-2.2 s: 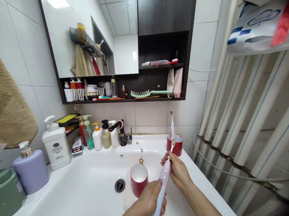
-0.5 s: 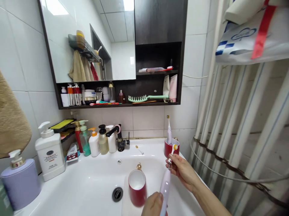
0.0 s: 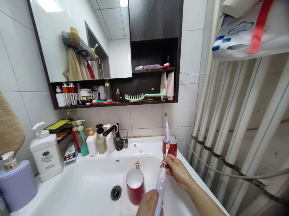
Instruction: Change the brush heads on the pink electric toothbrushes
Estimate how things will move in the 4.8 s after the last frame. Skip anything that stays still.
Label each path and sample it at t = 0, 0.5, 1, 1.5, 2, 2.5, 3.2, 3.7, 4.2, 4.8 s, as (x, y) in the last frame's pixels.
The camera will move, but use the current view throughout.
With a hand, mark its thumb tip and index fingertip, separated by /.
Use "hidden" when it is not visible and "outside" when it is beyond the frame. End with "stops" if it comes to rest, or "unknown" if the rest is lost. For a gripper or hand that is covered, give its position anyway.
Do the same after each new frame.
pink and blue electric toothbrush: (160, 191) (158, 189) (157, 189) (155, 183) (137, 175) (139, 168) (152, 134) stops
red cup with gold ornament: (135, 187) (135, 187) (135, 187) (135, 187) (137, 190) (144, 186) (155, 144) (152, 145) stops
white and yellow brush head: (167, 152) (164, 152) (164, 151) (166, 151) (141, 143) (137, 142) (151, 118) stops
left hand: (155, 188)/(162, 203) (154, 185)/(159, 199) (155, 186)/(157, 199) (155, 185)/(156, 195) (132, 196)/(136, 187) (139, 190)/(143, 188) (158, 144)/(156, 142) (149, 152)/(138, 136) (141, 142)/(151, 148) (142, 162)/(150, 178)
right hand: (163, 155)/(166, 160) (160, 156)/(160, 162) (160, 156)/(159, 164) (156, 159)/(156, 166) (137, 153)/(137, 158) (138, 153)/(138, 155) (166, 174)/(161, 163) (164, 160)/(167, 142) (166, 144)/(158, 143) (166, 144)/(167, 142)

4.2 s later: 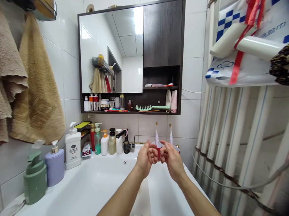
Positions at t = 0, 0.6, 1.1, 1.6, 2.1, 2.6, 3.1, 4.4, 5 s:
pink cartoon electric toothbrush: (171, 140) (171, 142) (177, 151) (143, 167) (143, 175) (154, 190) (158, 189) (160, 191) (161, 194)
red cup with gold ornament: (175, 149) (172, 155) (172, 164) (157, 178) (140, 194) (140, 187) stops
white and yellow brush head: (171, 128) (170, 129) (181, 134) (141, 142) (133, 140) (157, 154) (163, 156) (166, 157) (170, 154)
left hand: (149, 141)/(155, 146) (148, 159)/(154, 173) (148, 172)/(148, 177) (146, 159)/(146, 158) (140, 157)/(140, 159) (157, 174)/(158, 178) (158, 176)/(160, 186) (159, 178)/(161, 189) (162, 183)/(162, 193)
right hand: (166, 145)/(160, 144) (168, 150)/(170, 148) (171, 164)/(172, 163) unknown

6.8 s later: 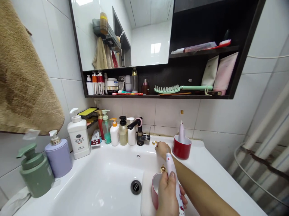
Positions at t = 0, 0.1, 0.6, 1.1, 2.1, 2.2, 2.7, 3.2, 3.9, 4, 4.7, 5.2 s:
pink cartoon electric toothbrush: (175, 184) (174, 182) (192, 204) outside outside outside outside outside outside outside outside outside
white and yellow brush head: (154, 145) (154, 145) (178, 151) (209, 169) (211, 168) (210, 167) (208, 166) (206, 166) (212, 165) (212, 165) (220, 167) (223, 168)
left hand: (172, 169)/(176, 178) (172, 168)/(176, 178) (191, 188)/(192, 199) (205, 206)/outside (211, 211)/outside (210, 210)/outside (205, 205)/outside (201, 201)/outside (210, 212)/(205, 215) (209, 211)/(205, 215) outside outside
right hand: (156, 146)/(157, 144) (157, 145)/(158, 143) (177, 150)/(174, 152) (208, 169)/(212, 177) (209, 169)/(207, 175) (209, 170)/(207, 175) (206, 170)/(204, 176) (203, 171)/(202, 178) (207, 173)/(203, 178) (205, 173)/(202, 178) (210, 170)/(207, 177) (211, 169)/(208, 176)

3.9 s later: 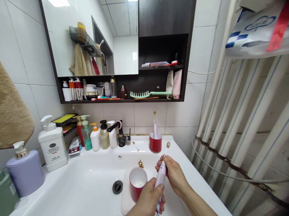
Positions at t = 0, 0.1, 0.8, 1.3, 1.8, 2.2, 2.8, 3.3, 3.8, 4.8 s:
pink and blue electric toothbrush: (155, 131) (155, 131) (155, 131) (155, 131) (155, 131) (155, 131) (155, 131) (155, 131) (155, 131) (152, 148)
pink cartoon electric toothbrush: (159, 185) (160, 185) (161, 186) (162, 186) (161, 184) (158, 183) (144, 169) (149, 163) (171, 144) (169, 131)
red cup with gold ornament: (155, 143) (155, 143) (155, 143) (155, 143) (155, 143) (155, 143) (155, 143) (155, 143) (155, 143) (152, 159)
red cup with gold ornament: (138, 183) (138, 183) (138, 183) (138, 183) (138, 183) (138, 183) (141, 186) (153, 184) (175, 160) (169, 144)
white and yellow brush head: (167, 149) (166, 150) (169, 150) (170, 150) (170, 150) (168, 149) (146, 142) (150, 139) (170, 124) (170, 117)
white and yellow brush head: (155, 116) (155, 116) (155, 116) (155, 116) (155, 116) (155, 116) (155, 116) (155, 116) (155, 116) (154, 127)
left hand: (164, 183)/(163, 188) (163, 182)/(163, 188) (166, 193)/(165, 193) (168, 192)/(164, 192) (167, 191)/(164, 192) (162, 189)/(161, 188) (141, 197)/(144, 191) (153, 190)/(155, 189) (177, 160)/(177, 160) (151, 162)/(153, 162)
right hand: (163, 156)/(161, 161) (162, 156)/(161, 161) (165, 153)/(164, 159) (166, 153)/(165, 159) (166, 154)/(163, 159) (163, 156)/(159, 161) (143, 148)/(144, 156) (153, 161)/(152, 152) (180, 156)/(178, 149) (164, 154)/(163, 146)

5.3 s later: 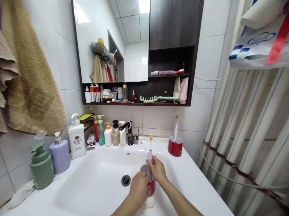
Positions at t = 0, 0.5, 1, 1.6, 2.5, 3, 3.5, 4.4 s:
pink and blue electric toothbrush: (150, 166) (165, 166) (162, 171) (165, 171) (159, 171) (152, 162) (157, 167) (169, 177)
red cup with gold ornament: (149, 182) (144, 175) stops
white and yellow brush head: (151, 143) (175, 135) (168, 138) (173, 147) (161, 148) (146, 144) stops
white and yellow brush head: (144, 146) (144, 146) (144, 146) (144, 146) (144, 146) (144, 146) (162, 144) (175, 150)
left hand: (146, 185)/(150, 184) (156, 188)/(163, 174) (151, 177)/(157, 171) (167, 180)/(165, 183) (160, 168)/(162, 175) (152, 160)/(157, 167) (156, 165)/(161, 172) (169, 181)/(170, 188)
right hand: (148, 158)/(148, 160) (166, 152)/(166, 155) (161, 157)/(163, 160) (170, 149)/(167, 153) (163, 151)/(161, 152) (145, 144)/(146, 144) (158, 145)/(156, 148) (172, 151)/(174, 157)

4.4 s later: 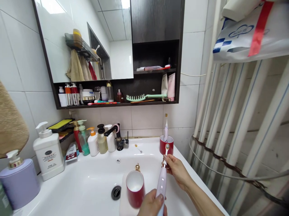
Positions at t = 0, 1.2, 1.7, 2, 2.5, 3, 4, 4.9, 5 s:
pink and blue electric toothbrush: (162, 189) (158, 189) (136, 172) (135, 176) (149, 157) (154, 133) (150, 135) stops
pink cartoon electric toothbrush: (166, 133) (166, 133) (166, 133) (166, 133) (166, 133) (166, 133) (166, 133) (168, 138) (170, 143)
red cup with gold ornament: (135, 189) (135, 189) (135, 189) (136, 193) (149, 174) (155, 145) (152, 147) stops
red cup with gold ornament: (166, 145) (166, 145) (166, 145) (166, 145) (166, 145) (166, 145) (166, 145) (168, 154) (171, 160)
white and yellow brush head: (166, 119) (166, 119) (166, 119) (166, 119) (166, 119) (166, 119) (166, 119) (168, 122) (170, 124)
white and yellow brush head: (167, 152) (163, 150) (151, 135) (136, 146) (149, 134) (153, 119) (149, 119) stops
left hand: (162, 194)/(165, 200) (160, 190)/(162, 196) (133, 187)/(134, 178) (133, 203)/(137, 198) (146, 176)/(149, 175) (159, 143)/(156, 142) (158, 163)/(146, 143) (143, 169)/(150, 186) (147, 172)/(150, 184)
right hand: (164, 155)/(166, 162) (161, 156)/(159, 164) (143, 150)/(141, 149) (134, 161)/(134, 166) (160, 169)/(156, 161) (165, 177)/(160, 164) (159, 163)/(159, 143) (169, 151)/(167, 150) (171, 158)/(169, 158)

